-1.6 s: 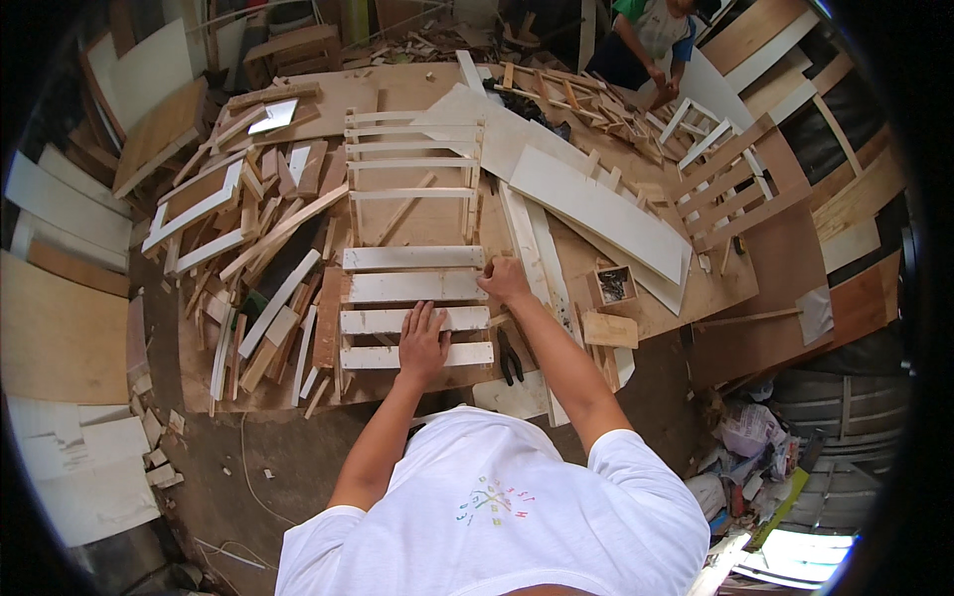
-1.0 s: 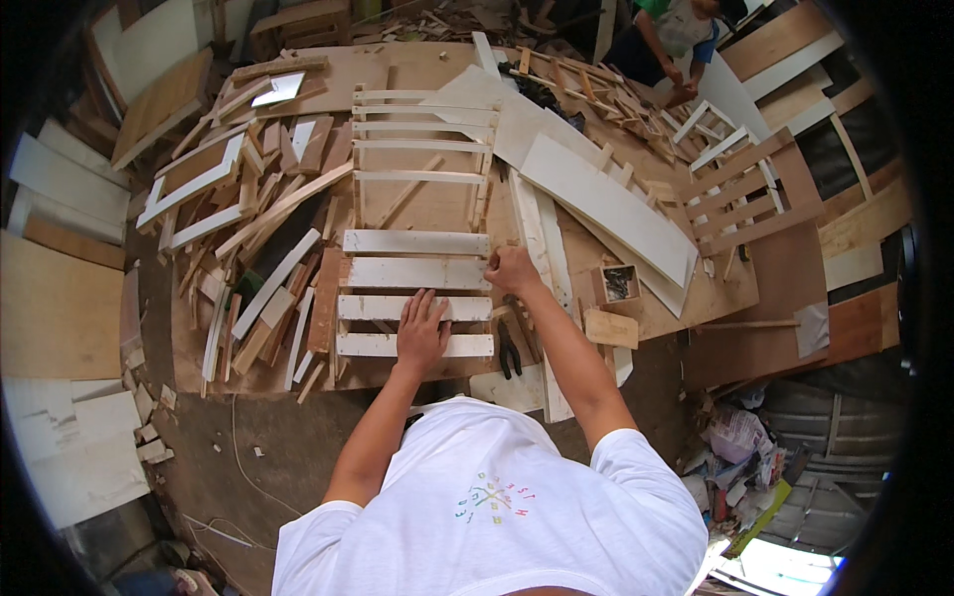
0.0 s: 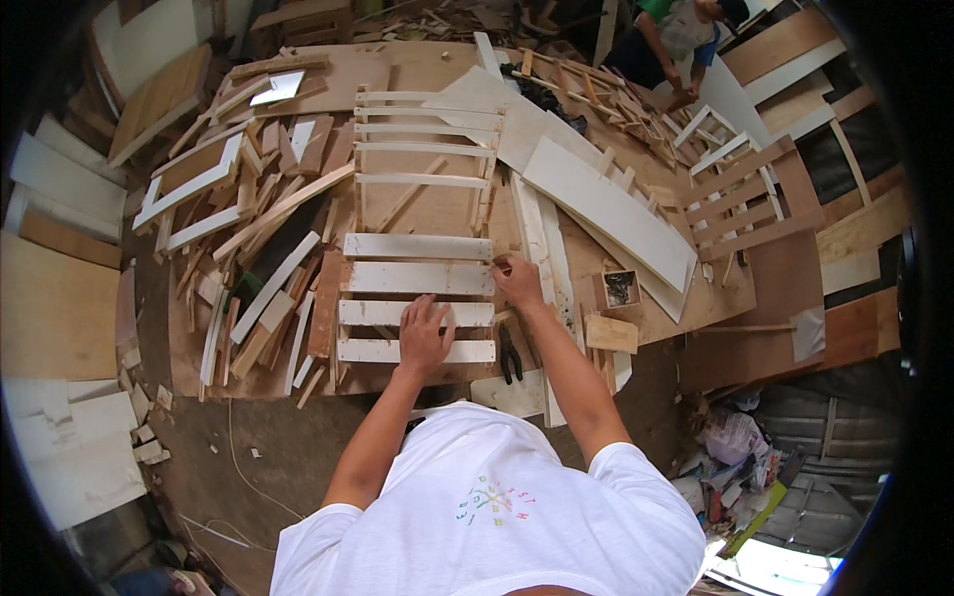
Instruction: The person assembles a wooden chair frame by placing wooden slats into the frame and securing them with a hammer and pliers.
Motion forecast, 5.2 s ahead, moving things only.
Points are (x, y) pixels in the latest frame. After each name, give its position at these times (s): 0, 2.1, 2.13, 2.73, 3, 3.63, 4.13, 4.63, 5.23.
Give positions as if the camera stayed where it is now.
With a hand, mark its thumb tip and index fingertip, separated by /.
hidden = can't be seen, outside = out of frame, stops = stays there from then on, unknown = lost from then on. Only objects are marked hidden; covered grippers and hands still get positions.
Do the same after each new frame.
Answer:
left hand: (450, 326)/(446, 302) (359, 350)/(330, 330) (358, 350)/(329, 330) (365, 355)/(338, 332) (368, 357)/(341, 331) (368, 353)/(341, 331) (357, 338)/(351, 343) (342, 332)/(334, 323) (326, 320)/(313, 291)
right hand: (492, 268)/(494, 261) (476, 319)/(495, 302) (478, 316)/(498, 296) (470, 293)/(483, 273) (487, 278)/(494, 276) (506, 254)/(514, 255) (483, 316)/(497, 315) (483, 314)/(488, 313) (526, 288)/(508, 286)

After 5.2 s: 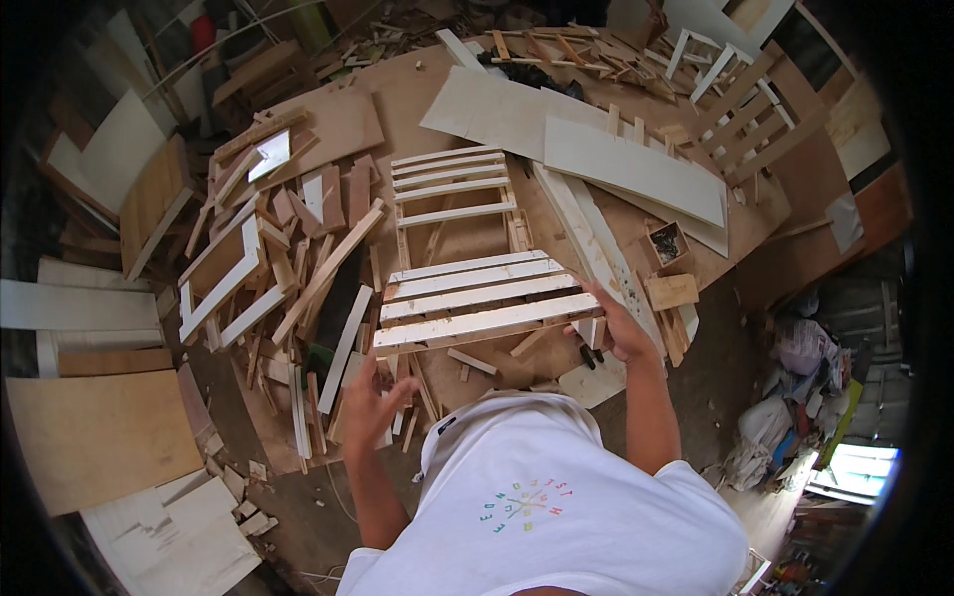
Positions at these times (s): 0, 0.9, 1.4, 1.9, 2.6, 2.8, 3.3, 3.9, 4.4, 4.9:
white slatted wooden chair frame: (470, 261) (458, 249) (459, 266) (462, 276) (392, 252) (402, 238) (396, 234) (394, 231) (374, 251) (380, 278)
black-handled pliers: (587, 353) (587, 353) hidden hidden hidden hidden (539, 316) (543, 332) (525, 320) (468, 347)
left hand: (415, 375)/(392, 350) (351, 329)/(359, 326) (342, 333)/(369, 333) (378, 342)/(391, 324) (407, 315)/(370, 308) (436, 303)/(381, 294) (431, 308)/(366, 291) (435, 307)/(372, 291) (399, 351)/(344, 322) (439, 409)/(361, 366)
right hand: (591, 285)/(571, 284) (574, 311)/(575, 273) (580, 315)/(560, 310) (585, 354)/(565, 344) (565, 327)/(574, 305) (571, 327)/(576, 307) (537, 323)/(536, 304) (543, 354)/(555, 326) (521, 334)/(523, 323) (479, 343)/(483, 360)

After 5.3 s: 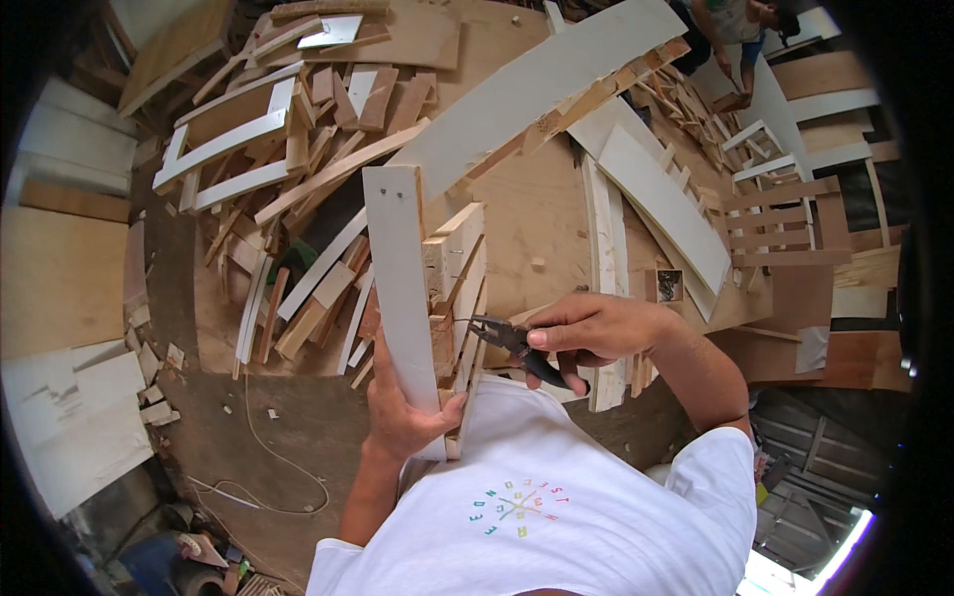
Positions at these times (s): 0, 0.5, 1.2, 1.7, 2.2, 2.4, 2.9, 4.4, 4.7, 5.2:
white slatted wooden chair frame: (432, 216) (448, 233) (472, 219) (478, 216) (478, 209) (478, 207) (480, 205) (458, 200) stops
black-handled pliers: (519, 347) (539, 375) (550, 367) (549, 367) (545, 356) (543, 355) (558, 346) (550, 309) (553, 301) (552, 297)
left hand: (463, 398)/(383, 318) (472, 417)/(402, 340) (477, 409)/(412, 322) (477, 401)/(419, 311) (481, 389)/(423, 300) (483, 387)/(423, 297) (485, 385)/(426, 294) (473, 372)/(413, 280) stops
right hand: (530, 335)/(529, 367) (540, 363)/(539, 391) (542, 376)/(559, 391) (539, 370)/(560, 383) (536, 359)/(551, 376) (535, 361)/(549, 379) (560, 339)/(560, 364) (543, 302)/(552, 335) (547, 295)/(558, 329) (550, 294)/(557, 324)

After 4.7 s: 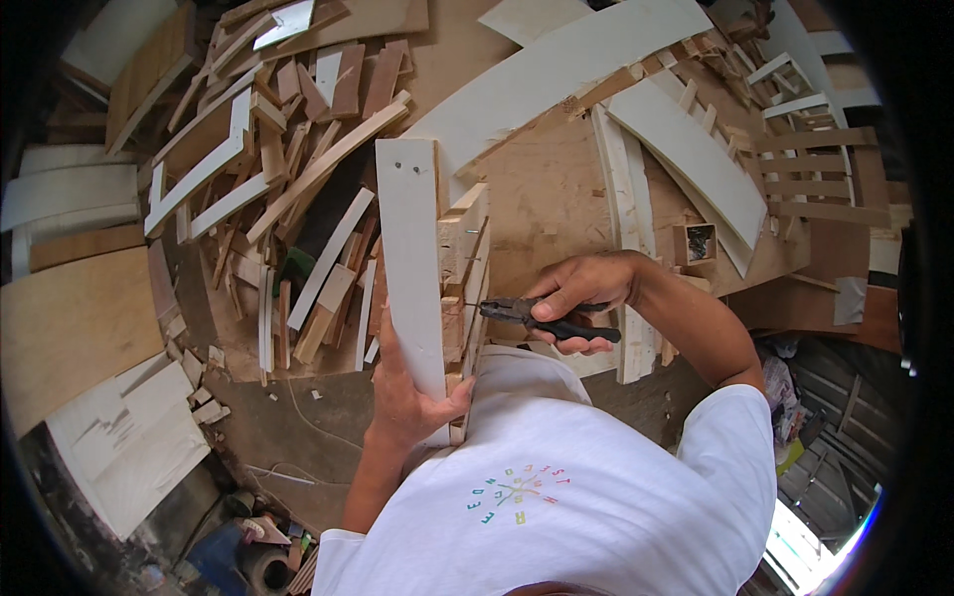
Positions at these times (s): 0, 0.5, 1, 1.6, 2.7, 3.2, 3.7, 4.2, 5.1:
white slatted wooden chair frame: (429, 198) (430, 196) (437, 198) (439, 193) (442, 171) (501, 155) (482, 170) (470, 175) (491, 172)
black-handled pliers: (543, 316) (543, 309) (548, 314) (551, 279) (568, 263) hidden hidden hidden hidden
left hand: (471, 381)/(388, 298) (468, 381)/(393, 296) (463, 383)/(394, 297) (458, 371)/(389, 286) (405, 312)/(352, 240) (413, 231)/(408, 201) (412, 241)/(393, 234) (411, 261)/(388, 245) (445, 267)/(414, 245)
right hand: (534, 311)/(553, 342) (539, 309)/(553, 335) (539, 305)/(557, 336) (551, 269)/(539, 286) (487, 230)/(483, 225) (561, 217)/(583, 212) (563, 224)/(571, 221) (593, 232)/(592, 235) (447, 233)/(444, 229)

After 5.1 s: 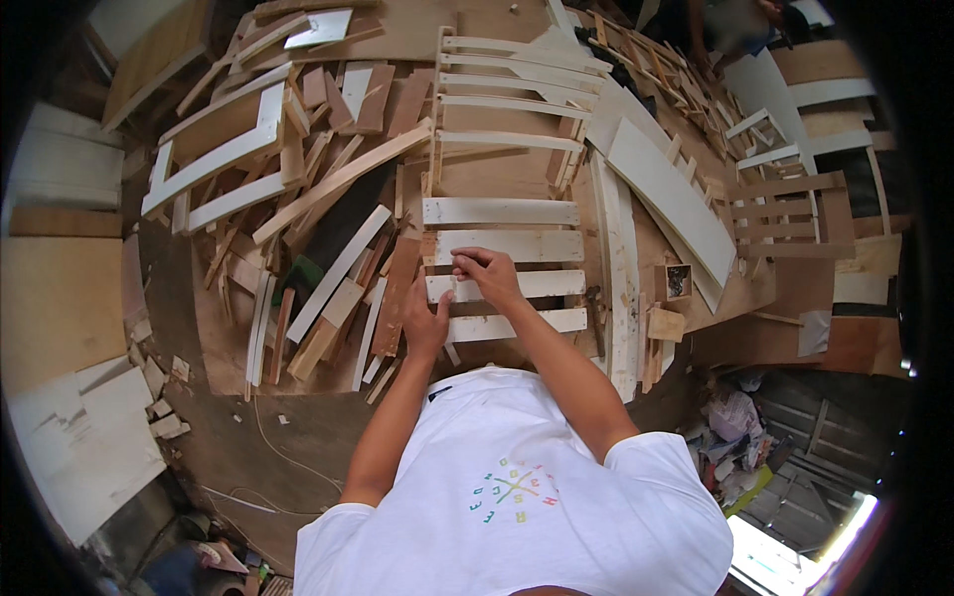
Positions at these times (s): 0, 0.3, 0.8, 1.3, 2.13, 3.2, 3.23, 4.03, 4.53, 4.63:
wooden-handled hammer: (590, 297) (590, 297) (590, 297) (590, 297) (590, 297) (465, 261) (466, 261) (457, 268) (477, 286) (474, 276)
right hand: (458, 259)/(454, 255) (450, 255)/(449, 248) (447, 263)/(447, 254) (458, 266)/(461, 244) (585, 323)/(599, 307) (471, 282)/(468, 251) (472, 282)/(469, 252) (467, 288)/(463, 257) (496, 285)/(472, 272) (494, 278)/(470, 268)

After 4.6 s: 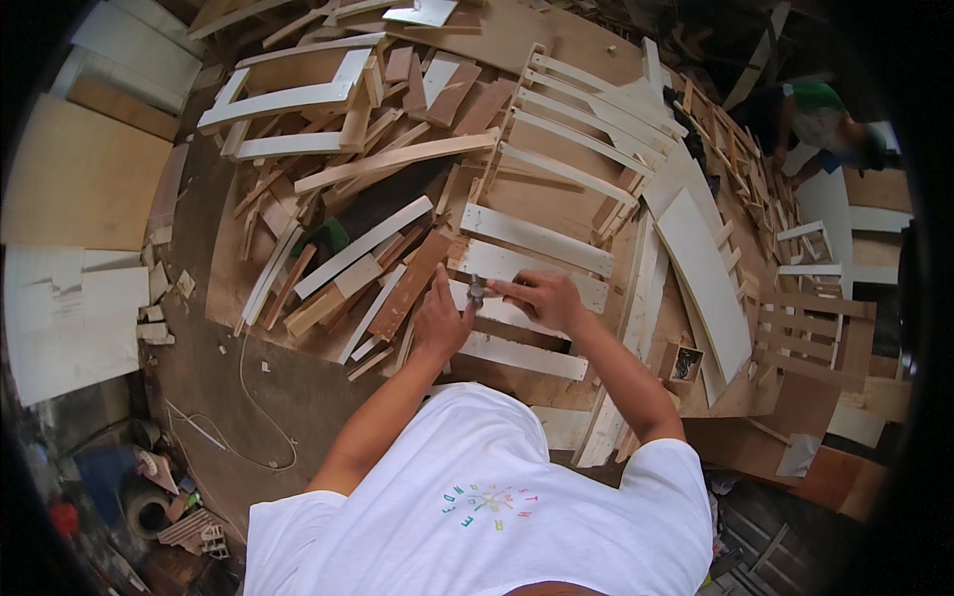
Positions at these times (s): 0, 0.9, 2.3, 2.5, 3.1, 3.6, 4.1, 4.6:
wooden-handled hammer: (492, 294) (491, 287) (497, 261) (488, 274) (484, 280) (482, 277) (485, 280) (513, 287)
right hand: (511, 302)/(490, 285) (509, 282)/(490, 279) (499, 278)/(493, 255) (498, 293)/(495, 262) (491, 301)/(489, 265) (489, 298)/(492, 264) (490, 297)/(495, 264) (511, 307)/(522, 283)

